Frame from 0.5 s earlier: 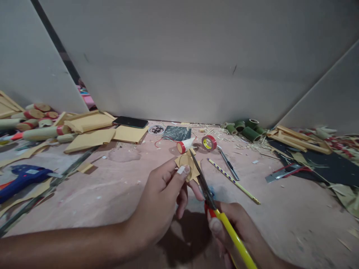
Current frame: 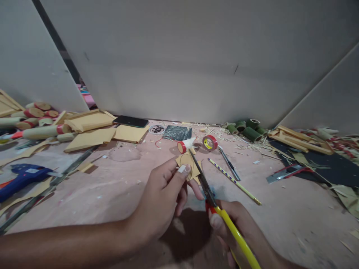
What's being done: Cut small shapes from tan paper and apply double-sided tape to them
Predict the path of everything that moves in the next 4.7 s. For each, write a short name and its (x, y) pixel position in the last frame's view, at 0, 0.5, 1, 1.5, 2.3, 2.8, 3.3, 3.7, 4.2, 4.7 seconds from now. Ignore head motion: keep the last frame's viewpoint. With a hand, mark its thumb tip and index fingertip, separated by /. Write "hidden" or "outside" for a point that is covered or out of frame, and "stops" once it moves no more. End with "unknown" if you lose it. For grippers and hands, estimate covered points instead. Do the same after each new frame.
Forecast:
scissors with yellow and red handles: (216, 207) (216, 197) (223, 168) (215, 173) (214, 189) (215, 196) (208, 189) (217, 178) (219, 176) (222, 173)
small tan paper piece with traced circle: (187, 165) (190, 168) (192, 171) (198, 181) (208, 211) (213, 217) (209, 210) (207, 198) (206, 196) (208, 192)
left hand: (192, 164)/(194, 180) (196, 168)/(195, 183) (196, 171)/(196, 186) (203, 183)/(204, 201) (216, 219)/(209, 236) (230, 225)/(213, 255) (221, 215)/(206, 241) (215, 210)/(208, 228) (211, 204)/(206, 222) (208, 195)/(209, 216)
right hand: (203, 220)/(216, 234) (204, 210)/(210, 218) (215, 174)/(219, 188) (199, 186)/(205, 187) (210, 210)/(220, 211) (217, 217)/(226, 220) (212, 206)/(223, 206) (207, 200)/(218, 197) (202, 197)/(213, 195) (204, 194)/(215, 190)

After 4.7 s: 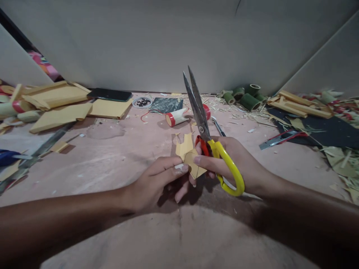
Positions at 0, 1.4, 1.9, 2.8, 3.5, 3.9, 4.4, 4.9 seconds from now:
scissors with yellow and red handles: (209, 141) (203, 143) (202, 145) (202, 144) (202, 148) (203, 152) (205, 157) (210, 142)
small tan paper piece with traced circle: (193, 162) (192, 159) (192, 159) (193, 159) (194, 166) (190, 163) (193, 173) (181, 147)
left hand: (192, 165)/(193, 185) (191, 165)/(193, 186) (191, 164)/(195, 186) (193, 167)/(194, 189) (196, 171)/(194, 196) (192, 170)/(190, 193) (202, 182)/(197, 210) (192, 154)/(188, 180)
right hand: (187, 164)/(201, 159) (189, 168)/(195, 153) (187, 170)/(197, 157) (186, 171)/(194, 156) (185, 169)/(197, 157) (185, 177)/(195, 167) (190, 188)/(206, 177) (192, 169)/(208, 161)

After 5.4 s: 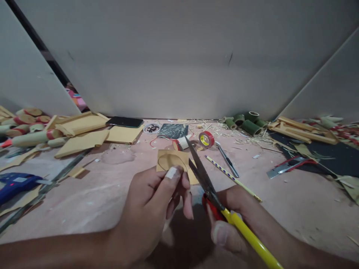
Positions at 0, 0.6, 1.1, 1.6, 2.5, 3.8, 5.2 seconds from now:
scissors with yellow and red handles: (222, 209) (226, 169) (219, 173) (219, 178) (220, 177) hidden (245, 156)
small tan paper piece with traced circle: (174, 162) (186, 134) (186, 139) (187, 139) (188, 140) (187, 140) (213, 168)
left hand: (185, 164)/(187, 191) (199, 135)/(203, 154) (198, 141)/(203, 159) (198, 143)/(203, 161) (199, 143)/(203, 161) (201, 142)/(204, 160) (226, 173)/(229, 199)
right hand: (203, 226)/(208, 224) (206, 168)/(209, 191) (200, 177)/(200, 185) (200, 188)/(211, 198) (207, 177)/(209, 201) unknown

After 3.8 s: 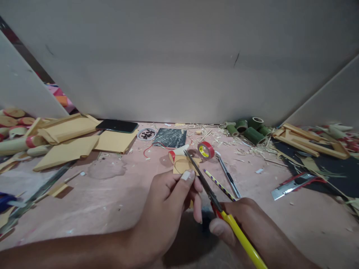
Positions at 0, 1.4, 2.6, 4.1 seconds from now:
scissors with yellow and red handles: hidden (255, 194) (242, 220) (238, 242)
small tan paper piece with traced circle: (184, 164) (215, 205) (200, 188) (195, 195)
left hand: (200, 170)/(203, 192) (231, 217)/(234, 254) (209, 189)/(214, 220) (206, 195)/(206, 222)

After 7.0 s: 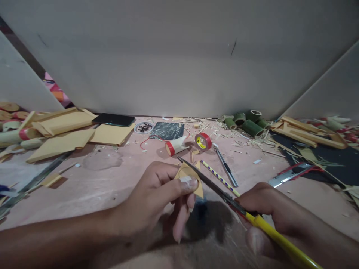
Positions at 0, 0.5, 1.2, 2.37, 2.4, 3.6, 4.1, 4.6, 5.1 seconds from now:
scissors with yellow and red handles: (242, 211) (240, 184) (239, 199) (235, 220) (234, 220) (236, 230) (237, 231) (238, 231) (241, 224)
small tan paper piece with traced circle: (190, 179) (204, 208) (212, 217) (193, 188) (193, 189) (194, 194) (195, 195) (195, 194) (195, 191)
left hand: (200, 181)/(192, 209) (218, 213)/(202, 239) (227, 228)/(215, 259) (198, 192)/(197, 230) (198, 192)/(197, 230) (196, 196)/(197, 235) (197, 197)/(200, 231) (198, 195)/(199, 234) (200, 193)/(191, 233)
right hand: (237, 237)/(250, 247) (213, 210)/(235, 218) (210, 222)/(228, 226) (219, 248)/(216, 238) (220, 250)/(215, 241) outside/(225, 242) outside/(215, 236) (234, 257)/(217, 230) (232, 265)/(231, 240)

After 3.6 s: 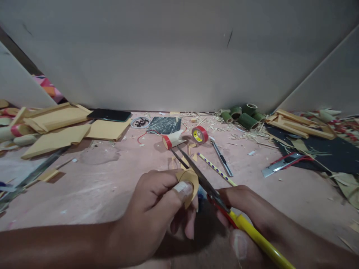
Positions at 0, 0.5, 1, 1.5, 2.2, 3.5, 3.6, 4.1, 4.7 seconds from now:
scissors with yellow and red handles: (228, 213) (228, 213) (229, 213) (233, 207) (232, 202) (231, 195) (233, 193) (241, 188) (232, 185)
small tan paper piece with traced circle: (190, 182) (190, 183) (190, 182) (190, 178) (189, 175) (206, 211) (206, 215) (207, 199) (201, 187)
left hand: (191, 184)/(192, 218) (192, 184)/(195, 214) (193, 182)/(193, 217) (194, 180)/(187, 216) (195, 177)/(181, 212) (212, 221)/(189, 237) (212, 229)/(192, 244) (218, 204)/(216, 228) (205, 188)/(195, 218)
right hand: (221, 250)/(218, 224) (221, 249)/(210, 219) (224, 233)/(211, 215) (224, 242)/(224, 223) (232, 222)/(231, 224) (203, 216)/(219, 218) unknown

